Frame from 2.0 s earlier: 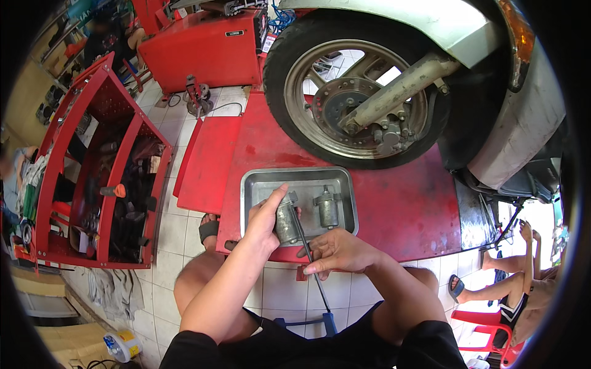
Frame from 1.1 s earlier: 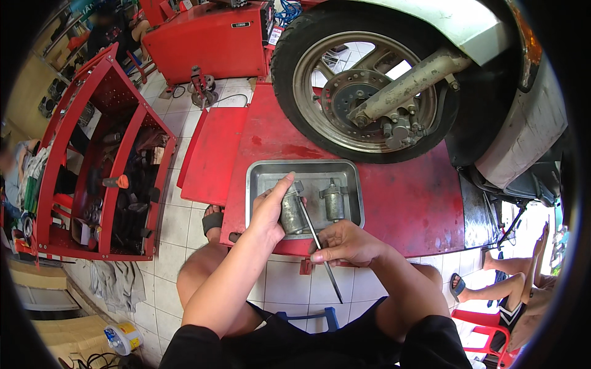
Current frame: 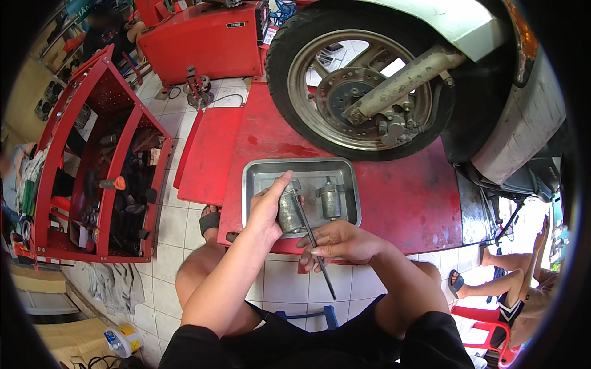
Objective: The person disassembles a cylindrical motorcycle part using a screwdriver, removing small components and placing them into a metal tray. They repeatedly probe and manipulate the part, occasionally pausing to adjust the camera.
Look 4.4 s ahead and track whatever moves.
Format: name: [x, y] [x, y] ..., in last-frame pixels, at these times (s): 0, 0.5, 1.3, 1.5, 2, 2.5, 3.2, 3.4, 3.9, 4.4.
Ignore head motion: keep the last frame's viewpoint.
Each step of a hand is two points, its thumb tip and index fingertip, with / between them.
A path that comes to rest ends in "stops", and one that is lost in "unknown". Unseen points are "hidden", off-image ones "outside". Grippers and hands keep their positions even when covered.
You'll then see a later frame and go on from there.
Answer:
cylindrical starter motor body: [290, 209] [290, 211] [291, 211] [290, 210] [287, 206] [267, 197] stops
long black screwdriver shaft: [315, 246] [314, 245] [319, 248] [319, 247] [322, 239] [344, 214] [329, 186] [329, 190] [317, 210] [316, 214]
starter motor end cap: [291, 185] [291, 187] [293, 187] [292, 186] [286, 183] [262, 173] [259, 169] stops
left hand: [289, 173]/[292, 184] [289, 173]/[291, 185] [291, 175]/[292, 185] [290, 174]/[291, 184] [284, 170]/[287, 183] [255, 159]/[260, 168] [252, 155]/[259, 166] unknown
right hand: [313, 253]/[302, 247] [315, 253]/[302, 241] [312, 257]/[305, 242] [312, 259]/[306, 243] [315, 243]/[311, 236] [348, 220]/[346, 216] [337, 200]/[333, 194] [333, 203]/[331, 196] [325, 220]/[321, 216] [320, 224]/[315, 220]

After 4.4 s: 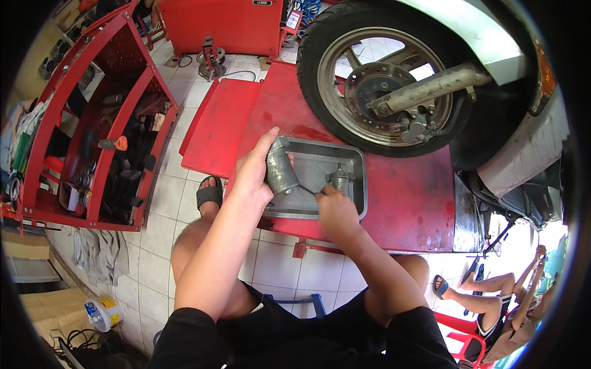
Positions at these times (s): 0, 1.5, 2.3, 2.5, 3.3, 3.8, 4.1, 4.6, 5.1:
cylindrical starter motor body: [281, 169] [282, 167] [280, 168] [280, 167] [281, 168] [280, 169] [280, 168] [279, 168] [304, 167]
long black screwdriver shaft: [323, 198] [319, 201] [315, 209] [317, 205] [314, 209] [314, 214] [314, 214] [346, 187] [348, 187]
starter motor end cap: [279, 143] [280, 143] [278, 144] [279, 143] [279, 144] [278, 143] [279, 143] [275, 144] [299, 160]
left hand: [274, 128]/[277, 140] [275, 127]/[276, 138] [273, 128]/[276, 137] [274, 126]/[276, 136] [274, 128]/[277, 138] [274, 127]/[275, 138] [274, 127]/[276, 138] [268, 128]/[276, 141] [326, 166]/[306, 146]
right hand: [326, 209]/[322, 205] [320, 209]/[308, 201] [324, 216]/[311, 209] [321, 213]/[309, 204] [318, 217]/[309, 210] [320, 223]/[312, 216] [319, 224]/[311, 218] [345, 197]/[344, 186] [336, 195]/[334, 185]

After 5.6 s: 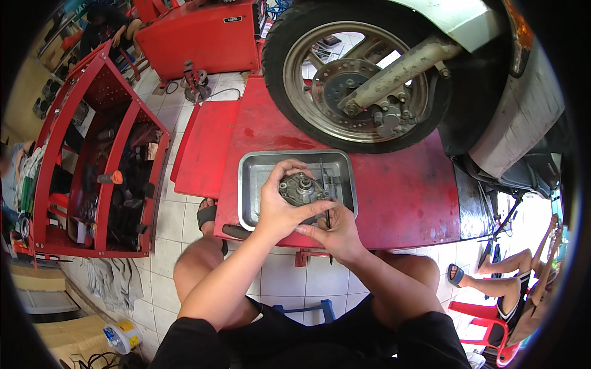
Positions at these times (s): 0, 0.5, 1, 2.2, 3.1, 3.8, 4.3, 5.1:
cylindrical starter motor body: [303, 196] [319, 196] [299, 194] [280, 205] [287, 204] [284, 211] [289, 210] [253, 217]
long black screwdriver shaft: [327, 213] [348, 202] [329, 204] [353, 201] [356, 196] [352, 204] [357, 207] [322, 208]
starter motor end cap: [301, 188] [319, 174] [292, 175] [273, 182] [283, 181] [281, 189] [288, 188] [250, 196]
left hand: [331, 206]/[305, 167] [290, 182]/[302, 152] [298, 180]/[301, 175] [288, 172]/[293, 181] [301, 174]/[300, 184] [300, 180]/[296, 192] [305, 181]/[300, 191] [267, 188]/[261, 197]
right hand: [300, 229]/[312, 198] [320, 218]/[334, 182] [310, 220]/[325, 191] [348, 206]/[351, 197] [342, 200]/[350, 197] [339, 205]/[343, 196] [343, 208]/[345, 203] [305, 217]/[306, 208]

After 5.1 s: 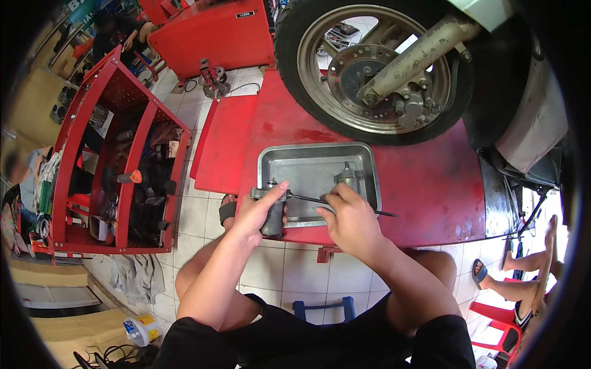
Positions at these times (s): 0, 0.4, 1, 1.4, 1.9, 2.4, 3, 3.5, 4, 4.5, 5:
cylindrical starter motor body: [272, 214] [263, 221] [259, 222] [262, 223] [256, 221] [259, 220] [264, 218] [282, 216] [286, 211] [266, 212] [269, 206]
long black screwdriver shaft: [343, 205] [331, 215] [318, 212] [321, 208] [324, 218] [314, 223] [347, 213] [362, 215] [348, 213] [326, 219] [341, 202]
starter motor end cap: [269, 193] [261, 202] [255, 203] [257, 204] [252, 203] [255, 201] [267, 196] [289, 196] [286, 189] [270, 192] [274, 187]
left hand: [286, 184]/[280, 193] [278, 194]/[268, 201] [272, 196]/[265, 205] [275, 195]/[271, 204] [270, 196]/[256, 197] [272, 194]/[264, 202] [250, 181]/[284, 192] [276, 183]/[301, 194] [294, 184]/[300, 188] [278, 186]/[283, 194] [279, 175]/[282, 188]
right hand: [325, 214]/[327, 204] [320, 217]/[320, 209] [309, 216]/[312, 211] [311, 216]/[311, 207] [307, 220]/[311, 214] [316, 229]/[310, 225] [338, 217]/[334, 206] [348, 219]/[346, 210] [345, 211]/[347, 221] [319, 216]/[318, 229] [331, 206]/[331, 203]

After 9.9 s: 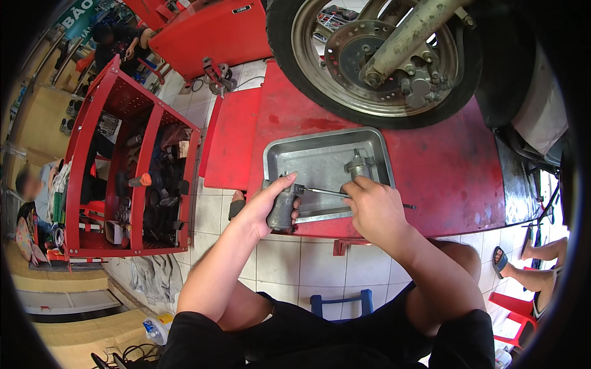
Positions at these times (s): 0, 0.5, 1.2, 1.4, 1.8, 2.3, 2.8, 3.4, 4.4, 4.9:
cylindrical starter motor body: [283, 208] [265, 215] [277, 206] [286, 205] [313, 214] [316, 204] [311, 186] [325, 224] [257, 170] [263, 167]
long black screwdriver shaft: [358, 198] [339, 212] [354, 186] [354, 185] [351, 200] [361, 196] [365, 184] [349, 215] [339, 166] hidden
starter motor end cap: [285, 187] [266, 196] [279, 186] [288, 182] [315, 190] [319, 181] [310, 176] [340, 215] [332, 179] hidden
left hand: [293, 174]/[295, 188] [279, 190]/[274, 195] [285, 175]/[288, 185] [284, 168]/[304, 181] [312, 177]/[332, 191] [313, 167]/[336, 175] [328, 197]/[311, 158] [323, 237]/[337, 183] [281, 188]/[266, 149] [277, 169]/[260, 139]
right hand: [350, 201]/[352, 196] [327, 218]/[328, 214] [344, 190]/[345, 185] [342, 190]/[345, 180] [329, 204]/[330, 190] [341, 199]/[345, 175] [331, 204]/[348, 166] [333, 244]/[336, 200] [324, 196]/[346, 172] [294, 183]/[320, 170]

